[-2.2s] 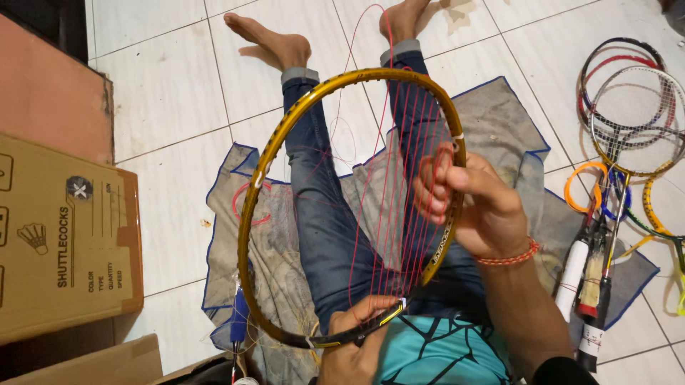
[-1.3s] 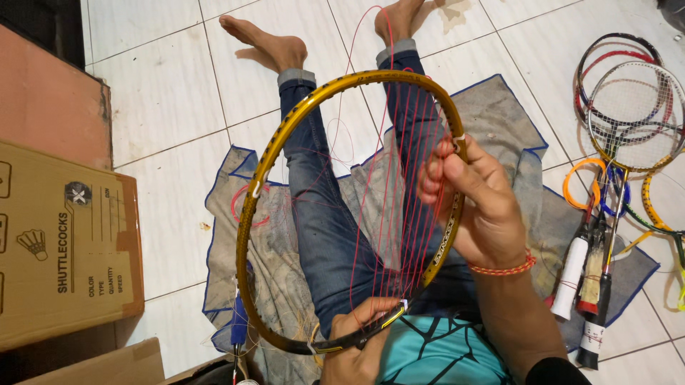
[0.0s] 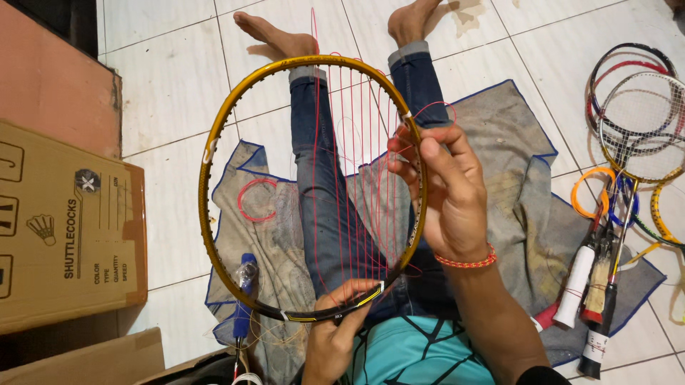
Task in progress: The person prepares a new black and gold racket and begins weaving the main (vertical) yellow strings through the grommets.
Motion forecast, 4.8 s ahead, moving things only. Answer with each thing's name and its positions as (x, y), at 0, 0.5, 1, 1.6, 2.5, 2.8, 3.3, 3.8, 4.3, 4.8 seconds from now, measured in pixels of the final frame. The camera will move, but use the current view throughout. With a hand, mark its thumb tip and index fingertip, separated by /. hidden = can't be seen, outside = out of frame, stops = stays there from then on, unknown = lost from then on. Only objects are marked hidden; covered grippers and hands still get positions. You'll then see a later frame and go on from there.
black and gold badminton racket: (312, 188) (318, 178) (319, 177) (362, 154) (321, 140) (296, 156) (188, 175) (202, 177) (222, 168) (223, 164)
long red racket string: (366, 176) (368, 169) (370, 167) (408, 157) (334, 151) (304, 163) (223, 178) (237, 170) (270, 164) (303, 140)
left hand: (370, 300)/(383, 291) (369, 288)/(382, 279) (370, 288)/(383, 279) (392, 286)/(395, 236) (322, 278)/(385, 241) (303, 282)/(359, 247) (240, 321)/(290, 271) (266, 300)/(310, 252) (304, 278)/(325, 255) (283, 291)/(292, 270)
right hand: (426, 147)/(427, 140) (404, 222)/(403, 217) (404, 230)/(403, 222) (444, 239)/(436, 232) (456, 256)/(452, 260) (604, 266)/(592, 261) (398, 214)/(421, 235) (441, 179)/(434, 162) (358, 208)/(387, 233) (358, 239)/(373, 246)

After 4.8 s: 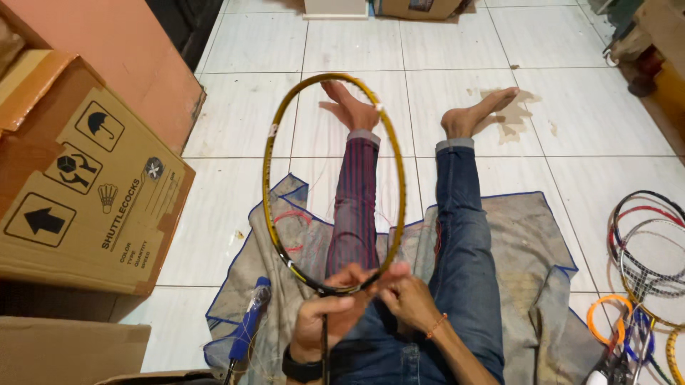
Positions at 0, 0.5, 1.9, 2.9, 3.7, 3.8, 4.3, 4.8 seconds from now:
black and gold badminton racket: (334, 184) (378, 182) (390, 217) (404, 240) (379, 227) (379, 227) (378, 229) (373, 224)
long red racket string: (359, 187) (410, 193) (418, 224) (447, 241) (419, 232) (421, 232) (417, 230) (410, 232)
left hand: (349, 303)/(361, 288) (397, 288)/(408, 276) (410, 308)/(414, 279) (424, 330)/(427, 319) (407, 315)/(409, 302) (407, 315)/(406, 304) (407, 317)/(406, 307) (402, 310)/(405, 299)
right hand: (382, 290)/(395, 302) (483, 267)/(470, 252) (472, 291)/(456, 294) (428, 284)/(426, 283) (420, 290)/(419, 294) (458, 241)/(449, 236) (434, 227)/(439, 244) (474, 225)/(463, 224)

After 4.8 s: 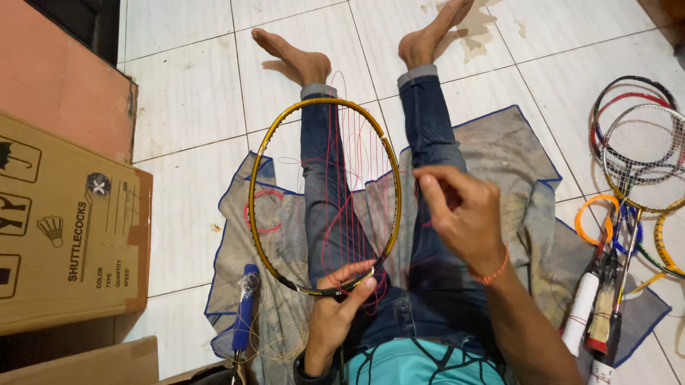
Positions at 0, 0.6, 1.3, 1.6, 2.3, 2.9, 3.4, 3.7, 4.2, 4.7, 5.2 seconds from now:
black and gold badminton racket: (325, 197) (330, 182) (321, 143) (306, 145) (223, 125) (229, 122) (248, 129) (340, 142) (365, 190) stops
long red racket string: (358, 201) (363, 185) (363, 152) (351, 149) (293, 135) (299, 137) (298, 141) (388, 141) (393, 202) (395, 188) (392, 183)
left hand: (372, 279)/(376, 265) (367, 266)/(374, 259) (370, 242)/(373, 233) (361, 247)/(365, 240) (317, 248)/(323, 236) (313, 234)/(324, 224) (310, 273)/(312, 245) (382, 259)/(396, 239) (397, 298)/(407, 281) (394, 292)/(403, 276) (400, 289)/(403, 275)
right hand: (424, 177)/(414, 179) (356, 340)/(375, 341) (376, 314)/(353, 298) (451, 231)/(452, 202) (386, 222)/(383, 202) (397, 208)/(426, 236) (383, 244)/(402, 257) (383, 241)/(393, 236) (403, 128)/(406, 134) (391, 209)/(395, 214) (391, 240)/(391, 252)

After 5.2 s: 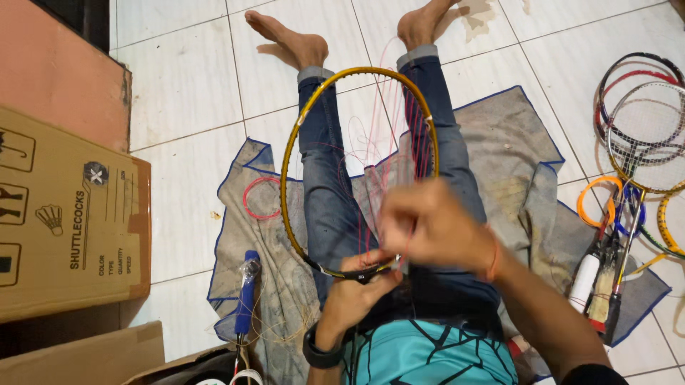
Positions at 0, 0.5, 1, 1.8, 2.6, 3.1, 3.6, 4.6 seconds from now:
black and gold badminton racket: (359, 173) (353, 176) (328, 174) (309, 159) (233, 110) (278, 109) (428, 188) (414, 210)
long red racket string: (391, 166) (382, 176) (362, 168) (346, 154) (300, 117) (322, 117) (443, 203) (422, 228)
coil of red string: (263, 198) (263, 198) (263, 198) (263, 198) (263, 198) (263, 198) (263, 198) (254, 160)
left hand: (400, 273)/(403, 260) (396, 271)/(397, 258) (373, 263)/(378, 251) (365, 252)/(366, 235) (325, 245)/(332, 225) (342, 256)/(360, 239) (421, 288)/(435, 277) (268, 165)/(266, 161)
right hand: (390, 224)/(390, 236) (408, 122)/(409, 134) (372, 293)/(386, 293) (368, 292)/(382, 295) (372, 231)/(402, 241) (360, 277)/(377, 289) (513, 177)/(480, 157) (380, 175)/(361, 165)

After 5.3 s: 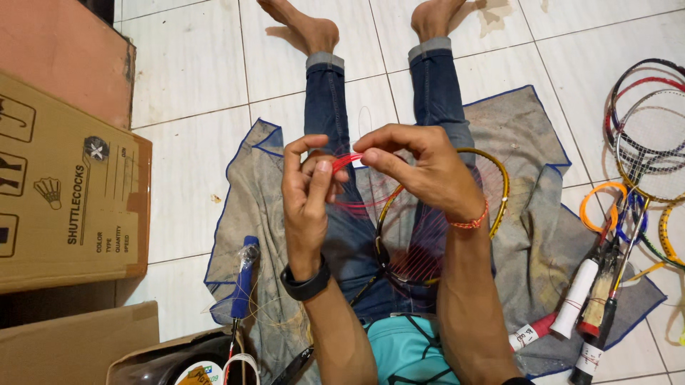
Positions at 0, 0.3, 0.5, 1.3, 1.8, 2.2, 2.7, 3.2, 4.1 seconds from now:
coil of red string: (359, 182) (354, 184) (362, 191) (365, 189) (365, 186) (374, 176) (379, 209) (379, 210) (370, 174)
left hand: (324, 163)/(322, 140) (327, 170)/(340, 154) (342, 170)/(358, 153) (362, 166)/(365, 176) (352, 165)/(361, 174) (324, 175)/(340, 189) (349, 180)/(362, 197) (351, 198)/(360, 200) (365, 189)/(304, 125)
right hand: (363, 154)/(354, 148) (379, 161)/(377, 140) (380, 169)/(374, 151) (376, 169)/(373, 157) (383, 169)/(380, 155) (424, 148)/(425, 140) (363, 179)/(362, 166) (405, 178)/(405, 165) (399, 165)/(399, 151)

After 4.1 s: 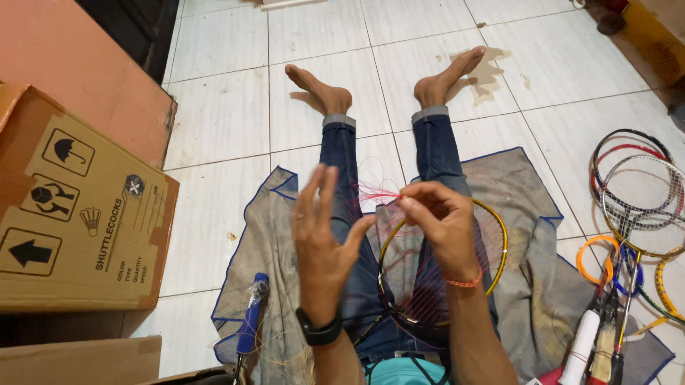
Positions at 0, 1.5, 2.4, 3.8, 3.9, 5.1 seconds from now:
coil of red string: (382, 200) (376, 194) (369, 196) (384, 198) (378, 189) (379, 197)
left hand: (376, 217)/(332, 164) (372, 200)/(325, 163) (357, 202)/(302, 170) (388, 208)/(383, 165) (353, 201)/(347, 177) (370, 202)/(341, 163)
right hand: (403, 202)/(403, 191) (404, 192)/(404, 189) (395, 191)/(394, 188) (389, 199)/(387, 192) (404, 192)/(402, 183) (394, 195)/(392, 190)

